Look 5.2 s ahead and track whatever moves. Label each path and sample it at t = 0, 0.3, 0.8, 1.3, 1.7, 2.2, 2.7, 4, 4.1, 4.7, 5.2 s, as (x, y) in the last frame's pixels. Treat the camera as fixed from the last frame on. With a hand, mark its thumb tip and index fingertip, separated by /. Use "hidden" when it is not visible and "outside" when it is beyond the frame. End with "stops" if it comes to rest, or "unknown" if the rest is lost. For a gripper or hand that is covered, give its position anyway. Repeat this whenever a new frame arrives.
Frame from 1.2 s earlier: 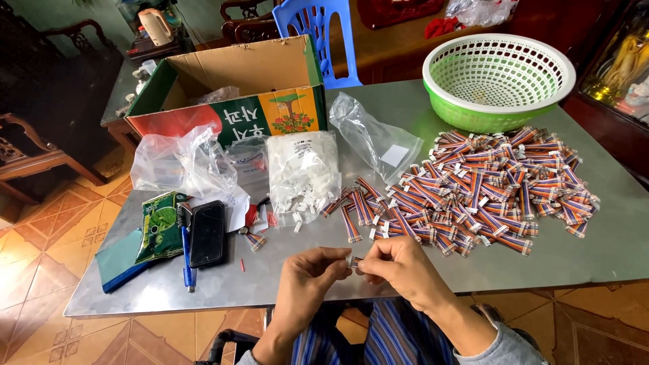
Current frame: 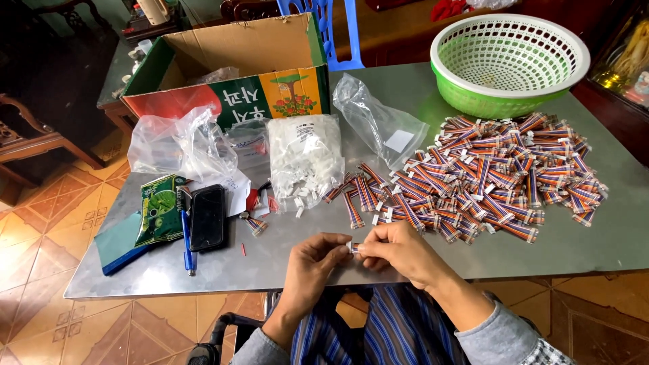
left hand: (346, 248)/(350, 240) (343, 243)/(348, 237) (345, 242)/(350, 237) (346, 243)/(351, 239) (344, 242)/(348, 236) (346, 243)/(350, 238) (343, 241)/(348, 236) (342, 241)/(348, 236) (345, 242)/(351, 237) (341, 236)/(345, 250) (346, 243)/(348, 257)

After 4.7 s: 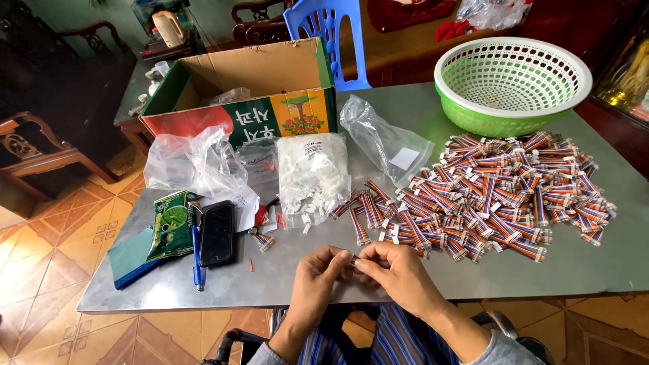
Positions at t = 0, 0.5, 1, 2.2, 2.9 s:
multicolored ribbon cable with white connector: (356, 262) (358, 267) (356, 264) (354, 220) (349, 223)
multicolored ribbon cable with white connector: hidden hidden hidden (402, 233) (385, 245)
left hand: (348, 252)/(352, 267) (353, 260)/(355, 273) (349, 255)/(349, 273) (347, 238)/(344, 237) (336, 244)/(342, 241)
right hand: (356, 262)/(358, 272) (358, 264)/(360, 276) (356, 267)/(362, 277) (402, 238)/(404, 244) (382, 247)/(383, 257)

